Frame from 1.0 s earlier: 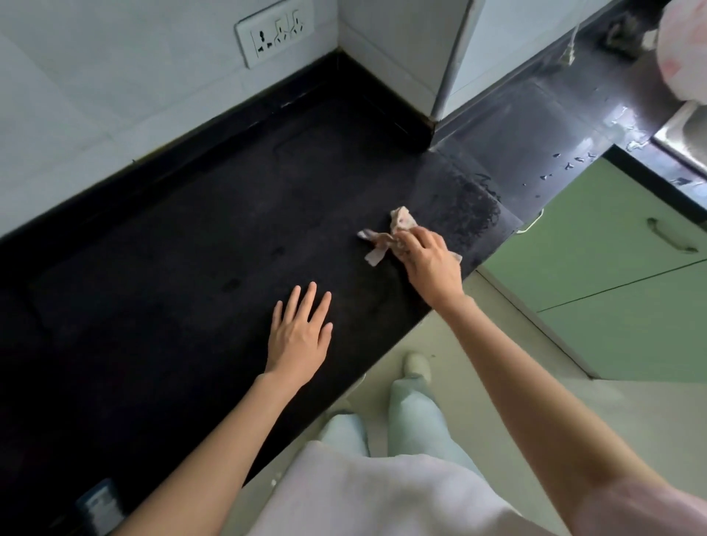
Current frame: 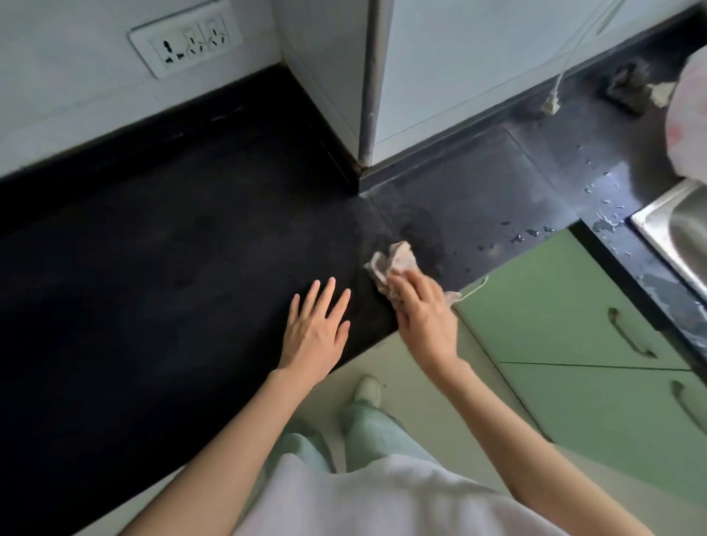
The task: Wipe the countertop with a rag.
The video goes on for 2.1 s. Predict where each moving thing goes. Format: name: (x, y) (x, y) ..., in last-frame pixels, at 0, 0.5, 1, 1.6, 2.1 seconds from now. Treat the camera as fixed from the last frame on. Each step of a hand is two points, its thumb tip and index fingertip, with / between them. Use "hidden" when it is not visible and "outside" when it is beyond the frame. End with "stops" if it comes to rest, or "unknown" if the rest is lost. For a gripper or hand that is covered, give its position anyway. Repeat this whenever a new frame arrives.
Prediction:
crumpled beige rag: (398, 272) (420, 224) (395, 248) (553, 336) (705, 293)
left hand: (342, 328)/(341, 295) (344, 322)/(342, 294) (344, 325)/(343, 294) (450, 311)/(452, 283) (556, 273)/(563, 244)
right hand: (402, 303)/(395, 277) (426, 249)/(425, 226) (393, 264)/(402, 242) (543, 352)/(568, 335) (690, 306)/outside

